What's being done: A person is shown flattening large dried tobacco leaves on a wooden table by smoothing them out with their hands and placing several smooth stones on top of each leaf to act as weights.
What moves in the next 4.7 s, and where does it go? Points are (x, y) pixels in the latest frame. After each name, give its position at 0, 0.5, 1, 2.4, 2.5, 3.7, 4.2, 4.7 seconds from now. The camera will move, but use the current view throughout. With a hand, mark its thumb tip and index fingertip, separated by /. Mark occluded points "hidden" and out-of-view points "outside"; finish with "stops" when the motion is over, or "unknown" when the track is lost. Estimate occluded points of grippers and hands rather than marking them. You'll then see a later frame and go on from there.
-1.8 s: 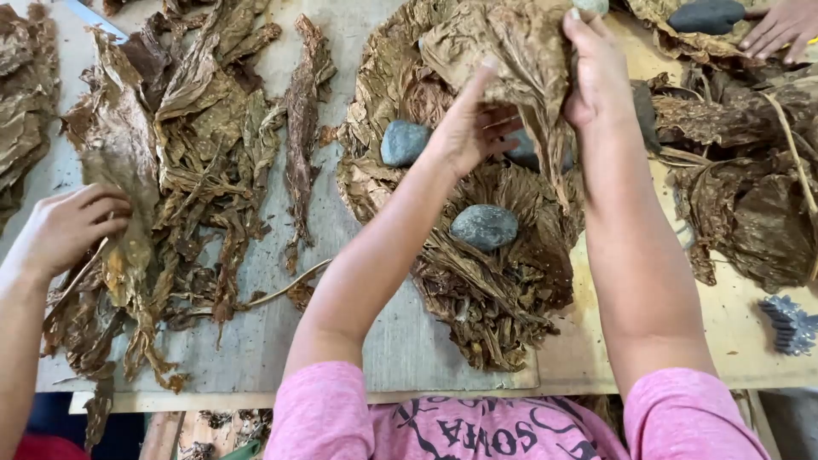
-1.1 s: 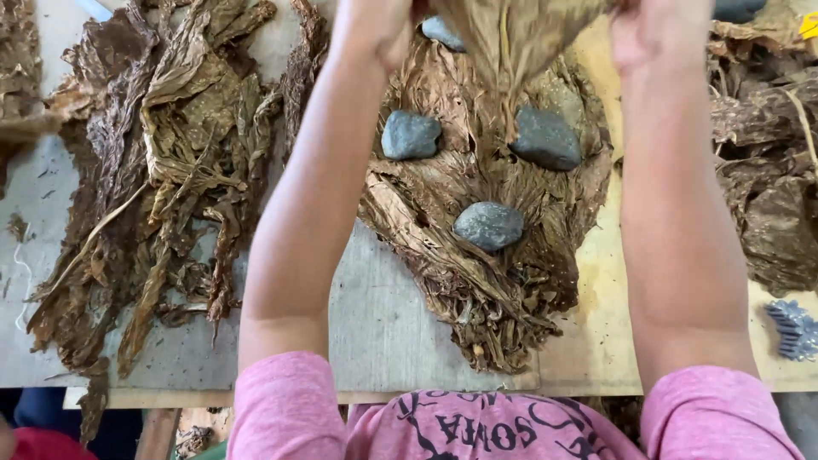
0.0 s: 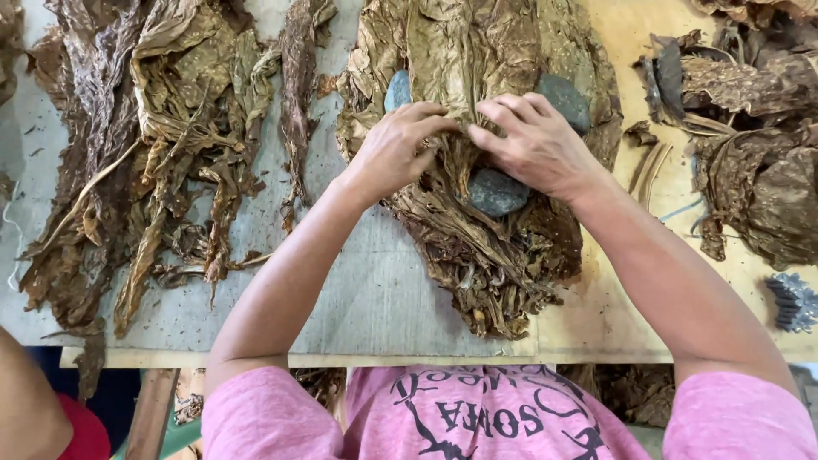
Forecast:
large broad dried tobacco leaf: (470, 64) (470, 47) (476, 81) (488, 61) (491, 66) (473, 114) (474, 105) (466, 85)
speckled oval gray stone: (497, 190) (497, 190) (497, 190) (646, 101) (629, 99) (547, 179) (497, 199) (500, 202)
left hand: (428, 150)/(457, 126) (489, 134)/(480, 68) (499, 159)/(499, 136) (509, 137)/(530, 119) (510, 144)/(531, 125) (453, 230)/(513, 233) (456, 252)/(505, 240) (406, 82)/(398, 103)
right hand: (491, 140)/(472, 126) (504, 113)/(493, 102) (535, 149)/(537, 131) (685, 127)/(596, 85) (674, 116)/(596, 80) (550, 197)/(547, 172) (505, 225)/(487, 184) (503, 216)/(487, 177)

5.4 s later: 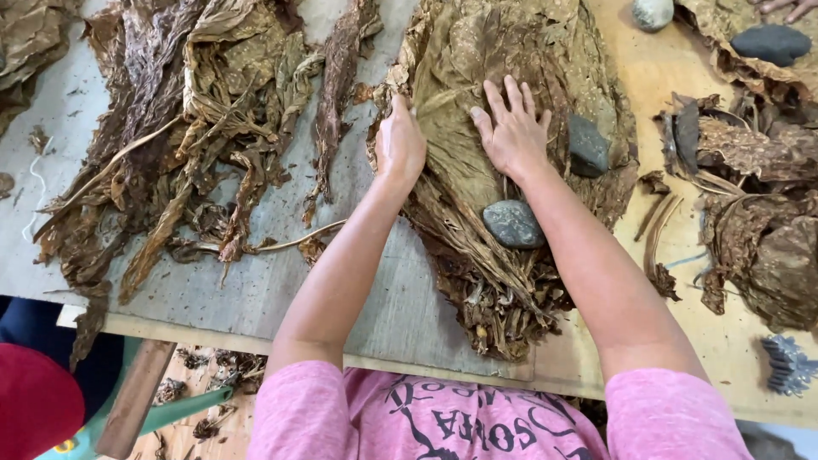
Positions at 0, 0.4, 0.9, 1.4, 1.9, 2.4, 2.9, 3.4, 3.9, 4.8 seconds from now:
large broad dried tobacco leaf: (483, 102) (475, 103) (489, 112) (477, 109) (470, 114) (491, 105) (506, 120) (506, 120) (506, 120) (516, 122)
angular blue-gray stone: (437, 116) (437, 116) (437, 116) (405, 84) (483, 72) (430, 122) (460, 115) stops
large dark gray stone: (587, 144) (587, 144) (587, 144) (587, 144) (587, 144) (587, 144) (587, 144) (588, 141) (589, 137) (622, 119)
left hand: (409, 119)/(412, 117) (423, 98)/(412, 117) (482, 144)/(499, 121) (468, 163)/(478, 119) (425, 172)/(402, 125) (416, 175)/(400, 132) (488, 118)/(460, 86) (484, 148)/(461, 106) (506, 101)/(475, 61) (504, 100)/(480, 68)
right hand: (475, 107)/(489, 81) (472, 111)/(488, 82) (422, 95)/(408, 72) (410, 120)/(405, 77) (501, 43)/(478, 43) (423, 153)/(424, 107) (492, 87)/(497, 56) (563, 86)/(554, 64) (583, 164)/(591, 115) (592, 117)/(585, 123)

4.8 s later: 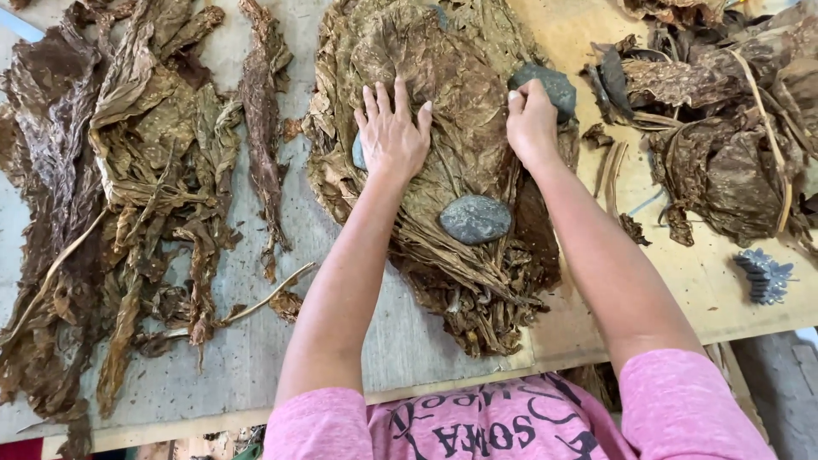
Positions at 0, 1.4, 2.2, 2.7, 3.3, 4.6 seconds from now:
large broad dried tobacco leaf: (445, 121) (440, 118) (440, 118) (440, 118) (429, 114) (422, 98)
large dark gray stone: (546, 89) (554, 68) (500, 90) (482, 114) stops
left hand: (427, 103)/(395, 77) (514, 161)/(507, 118) (475, 125)/(450, 86) (435, 54)/(402, 30) (403, 4)/outside outside
right hand: (517, 95)/(513, 102) (545, 83)/(554, 60) (504, 98)/(508, 74) (489, 145)/(483, 108) (489, 140)/(483, 101) outside

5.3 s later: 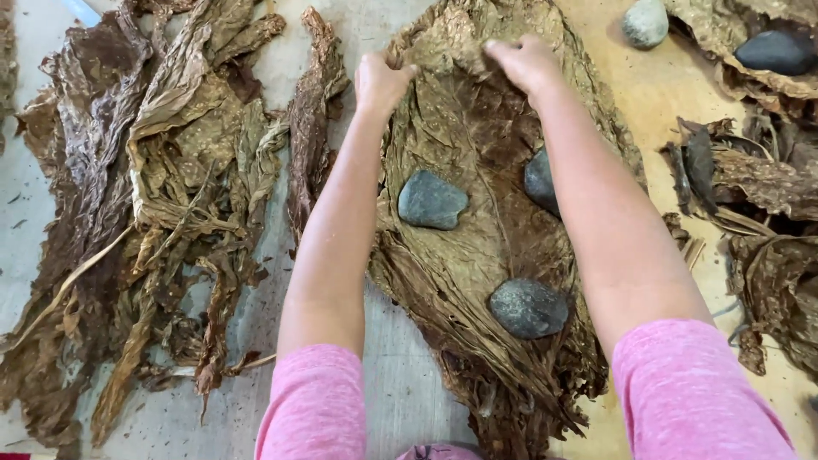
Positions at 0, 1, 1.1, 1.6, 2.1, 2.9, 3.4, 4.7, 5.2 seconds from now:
smooth oval blue-gray stone: hidden (558, 15) (566, 17) (571, 30) (578, 52) (589, 83) (589, 83) (581, 86) (551, 42)
left hand: (418, 69)/(404, 76) (399, 74)/(399, 81) (400, 75)/(400, 79) (430, 49)/(415, 30) (479, 102)/(437, 55) (481, 106)/(439, 54) (467, 92)/(438, 53) (488, 125)/(468, 88) (487, 128)/(467, 90)
right hand: (493, 51)/(505, 57) (579, 17)/(575, 9) (595, 21)/(568, 14) (605, 32)/(604, 19) (557, 61)/(561, 42) (501, 50)/(499, 57) (473, 98)/(478, 64) (534, 75)/(564, 33) (556, 58)/(549, 29)

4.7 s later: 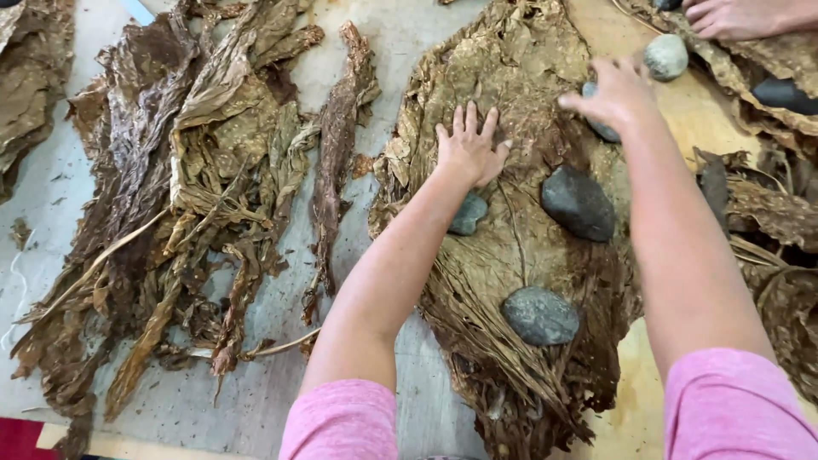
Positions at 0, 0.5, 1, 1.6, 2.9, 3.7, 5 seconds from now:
smooth oval blue-gray stone: (601, 112) (575, 69) (528, 40) (503, 75) stops
left hand: (511, 141)/(494, 106) (510, 144)/(493, 108) (508, 143)/(491, 107) (508, 144)/(492, 109) (530, 233)/(503, 187) stops
right hand: (558, 98)/(588, 62) (580, 84)/(575, 57) (526, 55)/(531, 24) (518, 82)/(519, 52) (616, 208)/(616, 188) stops

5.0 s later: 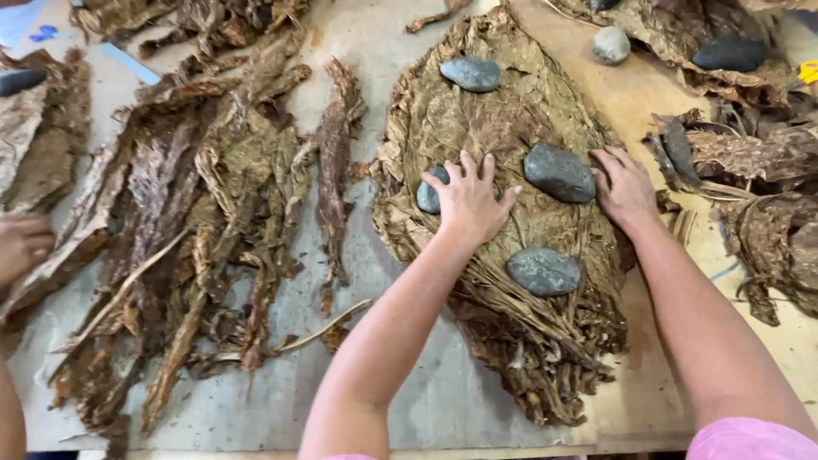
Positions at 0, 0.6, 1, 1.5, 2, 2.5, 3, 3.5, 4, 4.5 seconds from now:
narrow shriveled brown tobacco leaf: (334, 160) (334, 160) (334, 160) (334, 160) (334, 160) (334, 160) (334, 160) (323, 143) (313, 133) (276, 130)
left hand: (514, 190)/(488, 157) (527, 151)/(497, 117) (544, 127)/(515, 106) (540, 127)/(511, 106) (537, 125)/(510, 102) (534, 127)/(505, 102) (536, 115)/(509, 81) (354, 152)/(311, 141) (319, 165)/(324, 167) (290, 153)/(277, 144)
right hand: (595, 172)/(593, 152) (590, 117)/(587, 110) (613, 135)/(609, 120) (603, 144)/(605, 127) (604, 139)/(604, 124) (602, 139)/(597, 122) (601, 140)/(597, 123) (601, 143)/(599, 125) (608, 143)/(606, 128) (603, 140)/(598, 128)

